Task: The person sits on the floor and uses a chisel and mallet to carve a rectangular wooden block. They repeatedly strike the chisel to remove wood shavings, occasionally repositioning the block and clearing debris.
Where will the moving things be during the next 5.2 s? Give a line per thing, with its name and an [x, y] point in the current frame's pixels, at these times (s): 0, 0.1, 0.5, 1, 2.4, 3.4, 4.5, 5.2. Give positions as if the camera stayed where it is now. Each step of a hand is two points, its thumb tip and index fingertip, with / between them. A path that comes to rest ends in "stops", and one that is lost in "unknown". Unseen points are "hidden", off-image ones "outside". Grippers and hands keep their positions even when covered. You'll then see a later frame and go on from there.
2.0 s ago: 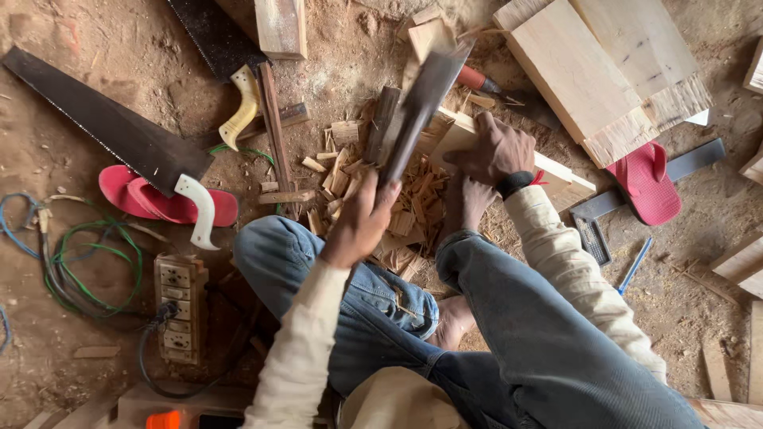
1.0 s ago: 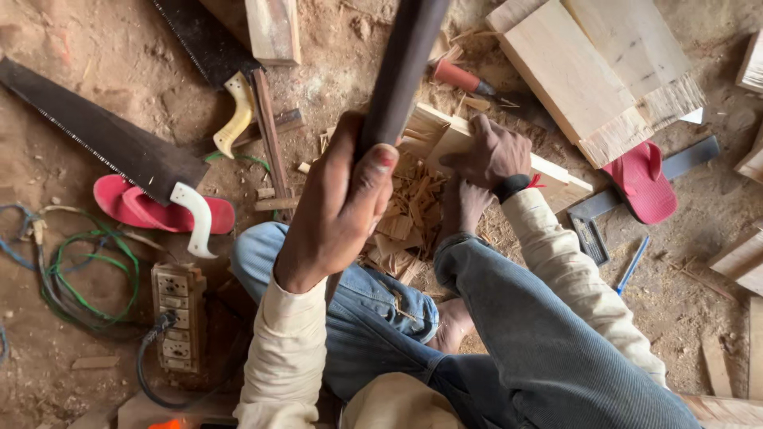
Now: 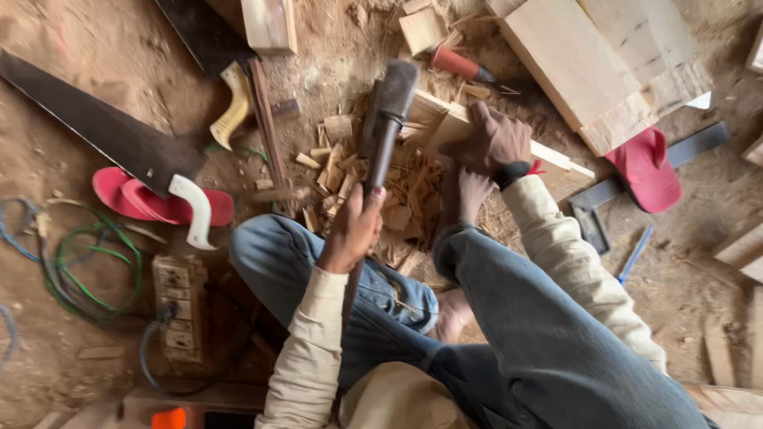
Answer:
adze with dark metal head and long handle: [377, 173] [378, 171] [382, 163] [407, 161] [391, 141] [404, 172] [373, 176] [379, 167]
rectangular wooden block with notched ends: [495, 144] [494, 143] [495, 148] [499, 150] [498, 145] [500, 149] [488, 131] [571, 12]
left hand: [378, 197]/[380, 199] [378, 197]/[381, 199] [385, 185]/[388, 189] [407, 177]/[411, 188] [389, 173]/[391, 180] [401, 187]/[405, 192] [373, 200]/[375, 205] [378, 191]/[381, 193]
right hand: [441, 153]/[474, 121] [445, 149]/[477, 116] [450, 152]/[491, 136] [451, 154]/[492, 138] [455, 150]/[491, 121] [458, 153]/[492, 131] [448, 76]/[455, 69] outside

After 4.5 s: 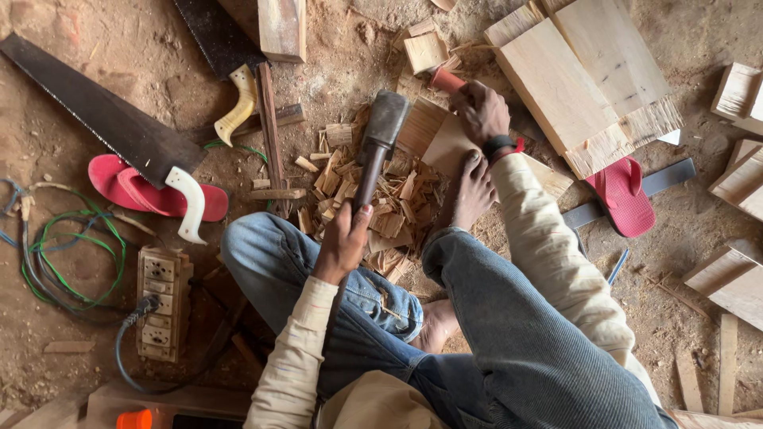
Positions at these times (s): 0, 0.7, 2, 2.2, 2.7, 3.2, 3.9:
adze with dark metal head and long handle: [367, 186] [373, 178] [375, 183] [376, 184] [376, 181] [395, 170] [391, 165]
rectangular wooden block with notched ends: [479, 153] [560, 49] [488, 153] [482, 150] [484, 153] [488, 164] [489, 161]
left hand: [365, 209]/[367, 214] [371, 201]/[373, 204] [375, 202]/[378, 211] [376, 203]/[378, 211] [375, 205]/[379, 211] [396, 196]/[399, 199] [397, 184]/[399, 191]
right hand: [445, 98]/[451, 93] [627, 30]/[646, 12] [458, 161]/[471, 115] [452, 168]/[459, 120] [439, 160]/[470, 141] [437, 163]/[468, 140] [435, 167]/[465, 143]

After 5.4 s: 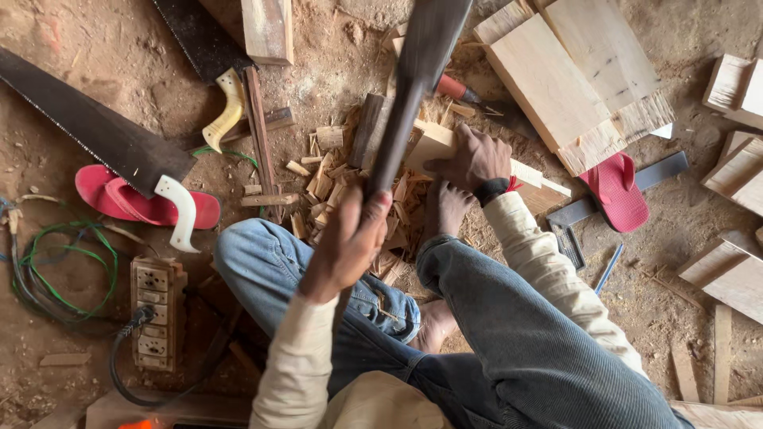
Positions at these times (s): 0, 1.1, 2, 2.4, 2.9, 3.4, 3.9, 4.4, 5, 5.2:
adze with dark metal head and long handle: [387, 161] [397, 146] [380, 150] [384, 173] [373, 137] [354, 196] [329, 230] [330, 227] stops
rectangular wooden block with notched ends: [483, 166] [483, 165] [481, 163] [480, 164] [479, 164] [479, 153] [475, 153] [476, 150] stops
left hand: [381, 200]/[387, 205] [388, 193]/[393, 199] [376, 181]/[382, 189] [382, 193]/[387, 201] [363, 188]/[373, 192] [352, 223]/[344, 222] [325, 255]/[312, 239] [326, 256]/[311, 236] [332, 252]/[317, 231] [331, 257]/[318, 243]
right hand: [426, 169]/[459, 145] [426, 167]/[464, 149] [427, 168]/[462, 147] [427, 165]/[464, 145] [428, 166]/[466, 149] [442, 144]/[462, 106] [414, 131]/[425, 109] [460, 88]/[483, 68] [445, 133]/[456, 120] [461, 131]/[480, 108]

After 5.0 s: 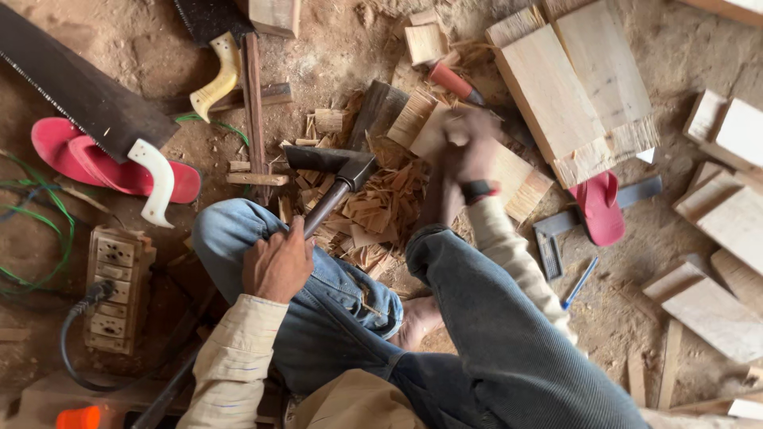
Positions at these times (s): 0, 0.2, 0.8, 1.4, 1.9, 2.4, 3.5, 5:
adze with dark metal head and long handle: [317, 214] [318, 214] [369, 151] [391, 127] [401, 120] [371, 131] [373, 136] [321, 234]
left hand: [313, 240]/[299, 216] [312, 245]/[298, 229] [365, 196]/[368, 195] [375, 173]/[381, 177] [383, 170]/[387, 177] [361, 171]/[365, 181] [366, 165]/[369, 181] [319, 252]/[306, 234]
right hand: [439, 132]/[450, 120] [454, 132]/[474, 111] [424, 161]/[461, 151] [423, 164]/[460, 149] [419, 165]/[458, 151] [420, 165]/[458, 148] [419, 162]/[459, 148] [424, 158]/[458, 102]

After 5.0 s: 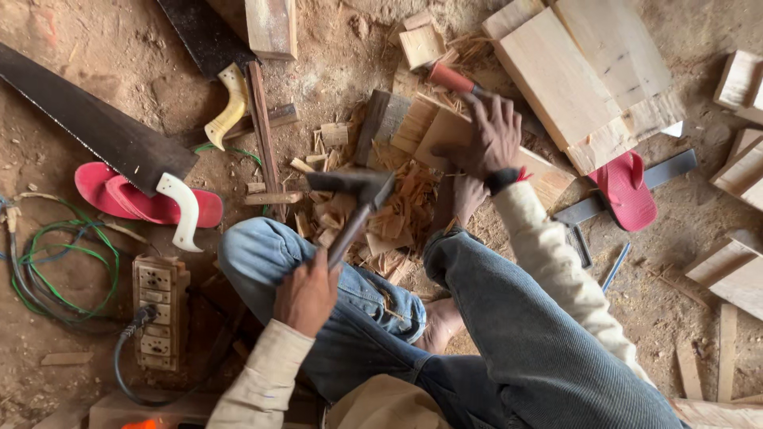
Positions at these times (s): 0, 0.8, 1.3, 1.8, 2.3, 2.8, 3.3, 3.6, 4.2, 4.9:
adze with dark metal head and long handle: [342, 243] [360, 224] [356, 228] [387, 168] [392, 138] [400, 132] [389, 161] [404, 132] [397, 131] [395, 175]
left hand: [342, 262]/[328, 245] [355, 252]/[341, 230] [353, 247]/[342, 234] [384, 217]/[384, 212] [385, 184]/[396, 185] [392, 175]/[402, 179] [390, 183]/[396, 198] [390, 181]/[400, 185] [388, 174]/[396, 180] [397, 184]/[398, 197]
right hand: [437, 158]/[466, 97] [458, 141]/[453, 130] [448, 143]/[472, 113] [437, 165]/[472, 142] stops

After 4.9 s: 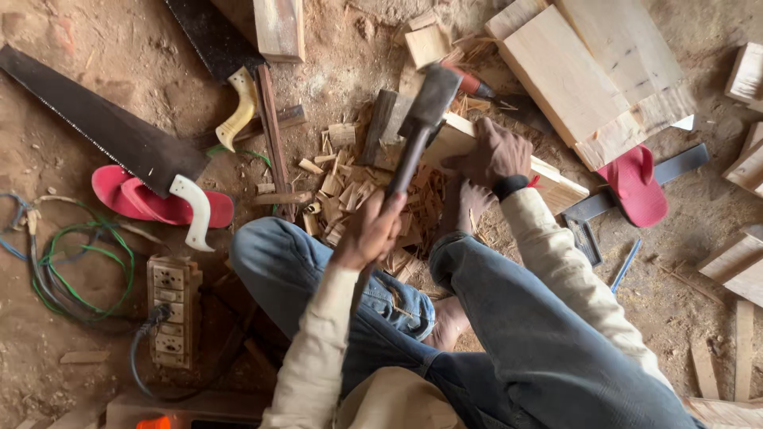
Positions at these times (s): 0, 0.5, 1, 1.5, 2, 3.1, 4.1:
adze with dark metal head and long handle: [402, 174] [399, 147] [398, 126] [383, 135] [383, 166] [340, 236] [341, 232]
rectangular wooden block with notched ends: [496, 161] [496, 162] [496, 161] [494, 160] [493, 157] [539, 123] outside
left hand: [404, 182]/[405, 196] [395, 178]/[403, 188] [384, 176]/[396, 182] [375, 177]/[384, 188] [379, 195]/[380, 203] [336, 258]/[318, 248] [342, 249]/[326, 235]
right hand: [442, 162]/[478, 139] [441, 164]/[480, 141] [442, 164]/[481, 142] [441, 166]/[479, 140] [444, 164]/[478, 132] [565, 63]/[579, 41] [574, 121]/[603, 128]

